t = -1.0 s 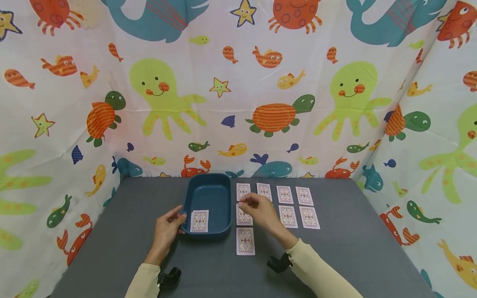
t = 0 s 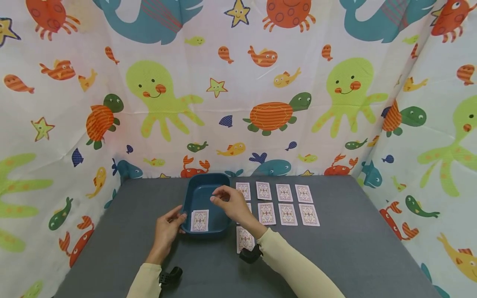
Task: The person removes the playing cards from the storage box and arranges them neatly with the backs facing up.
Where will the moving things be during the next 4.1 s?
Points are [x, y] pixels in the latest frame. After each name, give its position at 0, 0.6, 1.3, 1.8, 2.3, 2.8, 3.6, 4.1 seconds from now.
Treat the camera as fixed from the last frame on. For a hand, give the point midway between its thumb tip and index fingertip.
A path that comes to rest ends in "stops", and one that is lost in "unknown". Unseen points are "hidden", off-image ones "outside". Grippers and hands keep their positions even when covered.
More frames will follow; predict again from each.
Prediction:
pink-backed playing card: [200, 220] [200, 220] [200, 220] [200, 221] [199, 221] [199, 221] [197, 217] [196, 206]
right hand: [215, 196] [204, 199] [202, 205] [205, 212] [204, 213] [206, 216] [205, 205] [204, 194]

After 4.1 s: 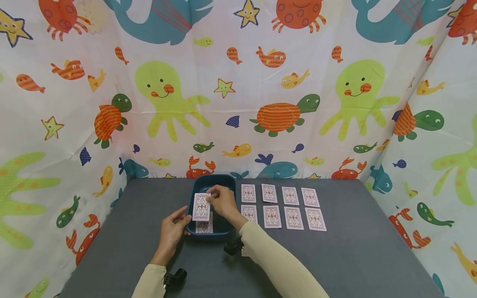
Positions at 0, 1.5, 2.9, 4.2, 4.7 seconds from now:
pink-backed playing card: [201, 207] [239, 218] [274, 240] [274, 243] [274, 244]
right hand: [209, 195] [247, 204] [279, 227] stops

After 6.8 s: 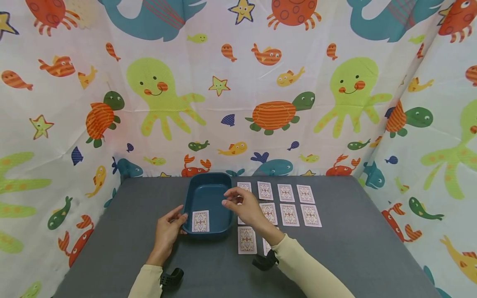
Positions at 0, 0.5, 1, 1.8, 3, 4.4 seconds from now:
pink-backed playing card: [200, 221] [200, 221] [200, 221] [200, 221] [201, 220] [201, 209]
right hand: [226, 198] [212, 198] [205, 201] [204, 208] [207, 215] [209, 196]

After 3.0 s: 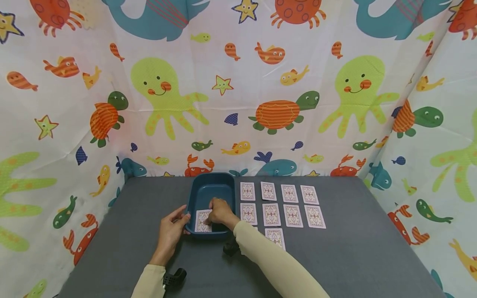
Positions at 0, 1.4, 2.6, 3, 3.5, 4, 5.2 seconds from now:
pink-backed playing card: [203, 220] [204, 209] [227, 210] [240, 215] [257, 218] [273, 223] [302, 242]
right hand: [210, 215] [212, 196] [235, 197] [248, 201] [263, 204] [278, 209] [306, 227]

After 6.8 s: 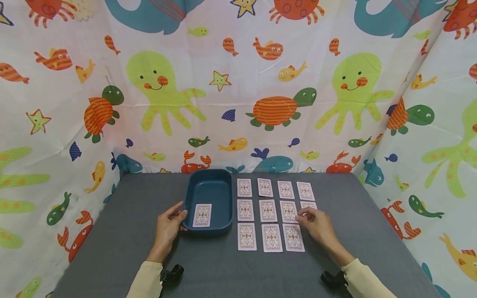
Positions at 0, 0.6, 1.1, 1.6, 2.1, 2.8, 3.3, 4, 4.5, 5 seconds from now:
right hand: [298, 216] [283, 203] [269, 197] [254, 192] [235, 191] [214, 193] [206, 195] [204, 202] [206, 208] [208, 212]

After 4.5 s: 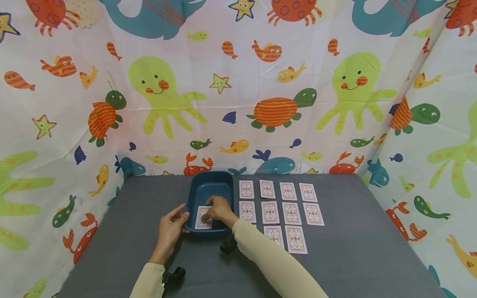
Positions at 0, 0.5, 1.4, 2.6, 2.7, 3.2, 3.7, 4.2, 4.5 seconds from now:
pink-backed playing card: [203, 218] [203, 218] [204, 216] [213, 205] [216, 205] [228, 209] [245, 210] [264, 214] [272, 217]
right hand: [207, 210] [210, 214] [211, 203] [222, 192] [225, 192] [236, 195] [252, 197] [270, 199] [279, 203]

